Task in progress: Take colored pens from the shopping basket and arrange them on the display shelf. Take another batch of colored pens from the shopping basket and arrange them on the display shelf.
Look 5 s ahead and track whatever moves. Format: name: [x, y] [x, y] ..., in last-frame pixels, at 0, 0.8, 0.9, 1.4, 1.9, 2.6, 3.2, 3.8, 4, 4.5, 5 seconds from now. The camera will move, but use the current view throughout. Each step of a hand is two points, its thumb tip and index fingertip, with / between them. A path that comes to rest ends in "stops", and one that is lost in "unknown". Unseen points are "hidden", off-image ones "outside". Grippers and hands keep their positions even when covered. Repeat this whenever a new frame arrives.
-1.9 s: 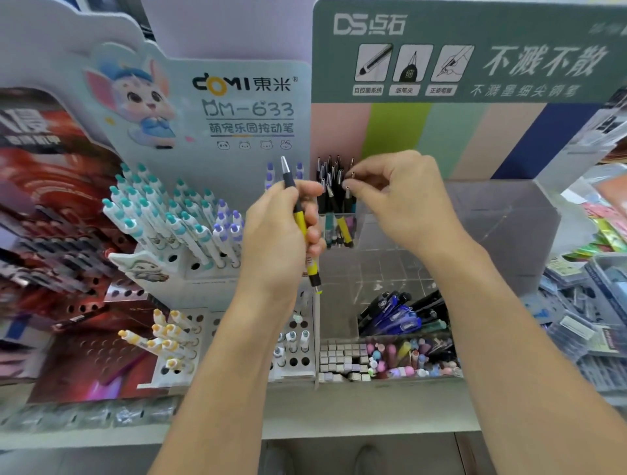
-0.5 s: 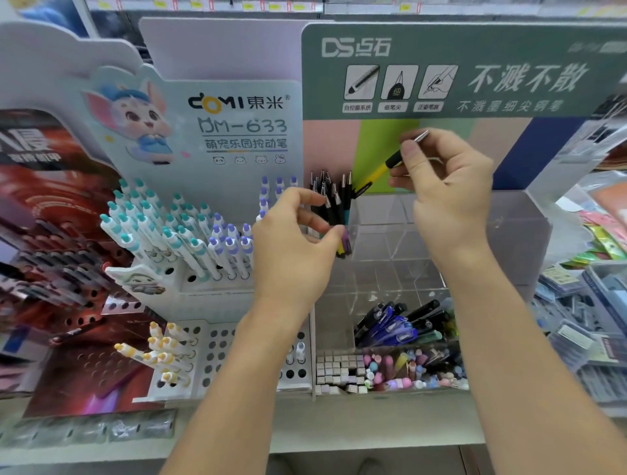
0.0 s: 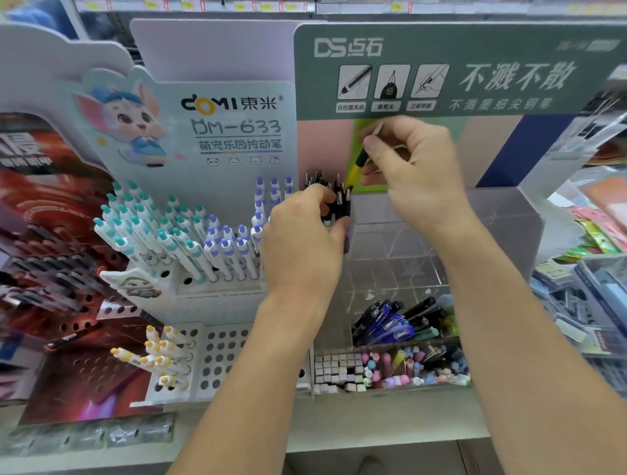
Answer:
left hand: [346, 213]/[335, 192] [325, 211]/[328, 184] [321, 207]/[322, 180] [460, 237]/[454, 228] outside outside outside outside outside outside outside
right hand: [371, 141]/[362, 147] [347, 212]/[333, 199] [347, 208]/[338, 192] [504, 250]/[519, 232] outside outside outside outside outside outside outside

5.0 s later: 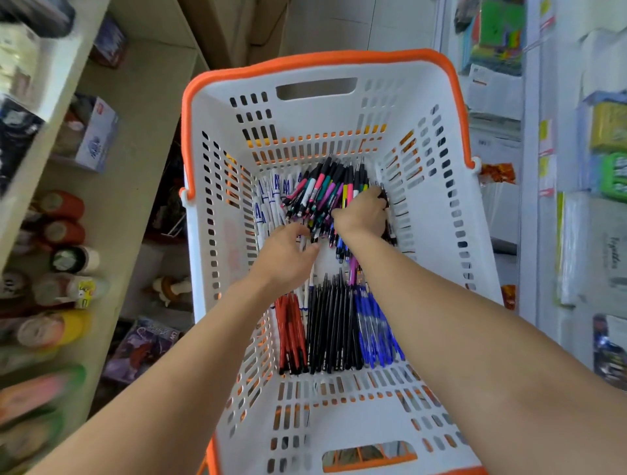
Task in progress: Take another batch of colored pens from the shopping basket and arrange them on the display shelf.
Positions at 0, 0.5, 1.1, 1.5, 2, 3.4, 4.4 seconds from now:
bunch of colored pens: [353, 214] [363, 209] [341, 218] [342, 233] [351, 230] [348, 246] [323, 239]
left hand: [316, 240]/[308, 228] [323, 250]/[321, 249] [295, 242]/[329, 253] [286, 248]/[313, 242] [281, 232]/[317, 239] [314, 234]/[313, 239] [343, 224]/[329, 219]
right hand: [335, 213]/[373, 194] [349, 192]/[385, 171] [322, 198]/[345, 201] [323, 227]/[331, 227] [336, 220]/[350, 220] [325, 248]/[327, 246] [424, 246]/[387, 247]

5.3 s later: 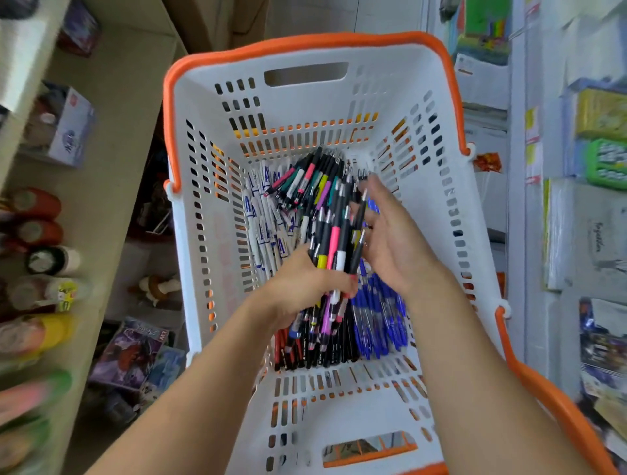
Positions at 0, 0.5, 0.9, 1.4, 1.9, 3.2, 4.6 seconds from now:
bunch of colored pens: [331, 269] [332, 284] [326, 278] [182, 300] hidden hidden hidden
pink and black pen: [333, 247] [335, 261] [324, 243] [156, 234] hidden hidden hidden
left hand: [352, 292]/[349, 273] [359, 312]/[356, 289] [367, 292]/[361, 285] [241, 332]/[254, 281] unknown
right hand: [362, 179]/[345, 183] [332, 190]/[320, 212] [321, 227]/[309, 239] [194, 130]/[177, 152] unknown

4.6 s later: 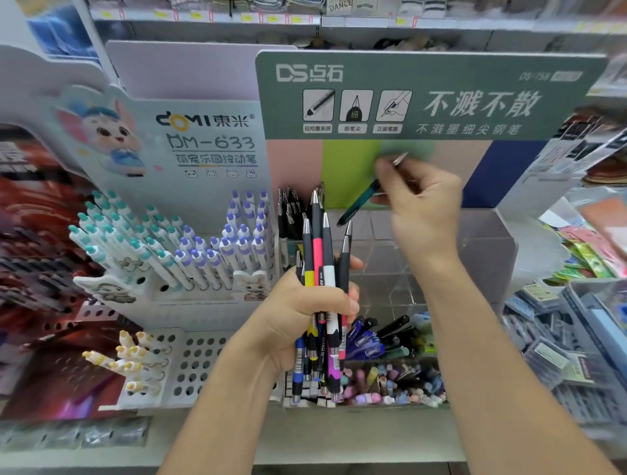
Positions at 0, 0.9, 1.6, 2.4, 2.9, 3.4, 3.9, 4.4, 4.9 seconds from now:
bunch of colored pens: [321, 296] [344, 306] [325, 320] [347, 315] [333, 316] [329, 321] [326, 327] [324, 335] [379, 306]
pink and black pen: [317, 257] [347, 264] [355, 209] [357, 227] [357, 227] [357, 227] [350, 227] [338, 218] [358, 224]
pink and black pen: [344, 292] hidden [347, 312] [367, 304] [380, 249] [351, 209] [329, 219] stops
purple and black pen: hidden hidden hidden hidden [349, 327] [346, 338] [344, 345] [340, 349] [402, 306]
left hand: [355, 314]/[367, 273] [379, 311]/[367, 300] [357, 318]/[369, 284] [378, 302]/[379, 298] [367, 304]/[367, 295] [358, 308]/[358, 310] [357, 317]/[352, 310] [357, 322]/[354, 320] [406, 283]/[391, 278]
right hand: [379, 166]/[373, 170] [335, 204]/[346, 219] [369, 167]/[365, 173] [348, 254]/[359, 266] [391, 205]/[393, 218] [360, 181]/[361, 186] [361, 202]/[376, 200] [339, 216]/[347, 184] [480, 317]/[411, 299]

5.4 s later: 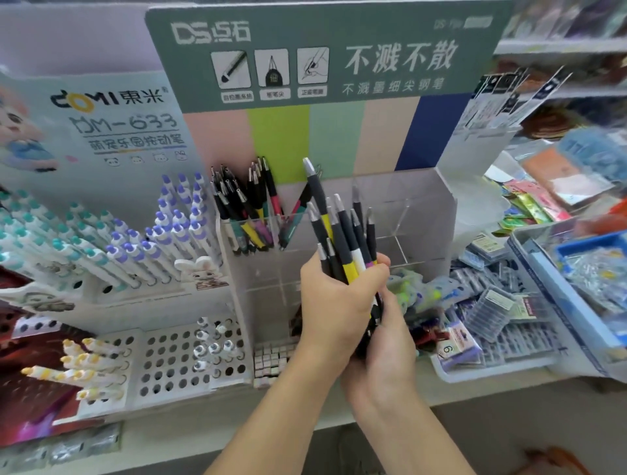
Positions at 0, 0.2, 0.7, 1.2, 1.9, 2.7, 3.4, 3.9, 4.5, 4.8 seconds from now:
bunch of colored pens: [345, 257] [328, 262] [307, 303] [277, 315] [274, 300] [290, 294] [274, 294] [280, 297] [288, 294] [279, 297]
yellow and black pen: [325, 217] [301, 227] [284, 249] [288, 178] [253, 198] stops
yellow and black pen: hidden hidden hidden hidden hidden [304, 283] [315, 268] [280, 193] [286, 199] [286, 199]
yellow and black pen: hidden hidden hidden hidden hidden hidden hidden [287, 263] [315, 252] [348, 191]
purple and black pen: [354, 280] [356, 284] [322, 322] [288, 323] [288, 301] [307, 297] [289, 283] [297, 293] [306, 289] [296, 291]
left hand: [383, 269]/[376, 260] [361, 268]/[350, 267] [340, 318]/[334, 308] [310, 308]/[312, 295] [309, 287]/[304, 282] [319, 283]/[321, 276] [293, 266]/[290, 253] [305, 277]/[308, 263] [314, 265]/[317, 253] [301, 270]/[294, 260]
right hand: [373, 278]/[347, 267] [365, 283]/[330, 280] [297, 196]/[293, 216] [360, 121]/[342, 142] [297, 174]/[326, 155] [293, 237]/[299, 252] [325, 181]/[315, 205] [281, 166]/[286, 174] [311, 223]/[311, 229] [366, 163]/[358, 164]

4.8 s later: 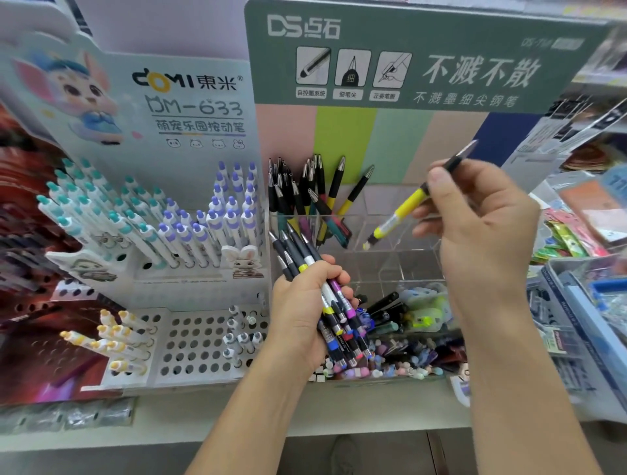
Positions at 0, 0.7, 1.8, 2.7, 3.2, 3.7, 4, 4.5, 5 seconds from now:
bunch of colored pens: [319, 296] [319, 292] [326, 295] [320, 293] [336, 292] [324, 294] [295, 285] [305, 286] [315, 288]
yellow and black pen: [416, 198] [351, 192] [355, 200] [355, 200] [355, 200] hidden hidden hidden hidden
purple and black pen: [338, 292] [338, 289] [384, 241] [342, 198] [348, 203] [348, 203] [348, 203] [348, 203] hidden
blue and black pen: hidden hidden [356, 318] [343, 315] [359, 315] [358, 292] [402, 198] [354, 206] [342, 198]
left hand: [344, 272]/[338, 261] [345, 263]/[343, 254] [357, 253]/[355, 259] [348, 256]/[350, 254] [364, 282]/[376, 281] [358, 269]/[366, 261] [323, 252]/[327, 252] [330, 246]/[340, 259] [338, 243]/[348, 255]
right hand: [434, 172]/[429, 173] [349, 178]/[356, 184] [398, 196]/[390, 201] [343, 190]/[356, 164] [346, 237]/[341, 243] [351, 238]/[349, 240] [433, 154]/[449, 148] [360, 173]/[361, 166] [345, 177]/[346, 175]

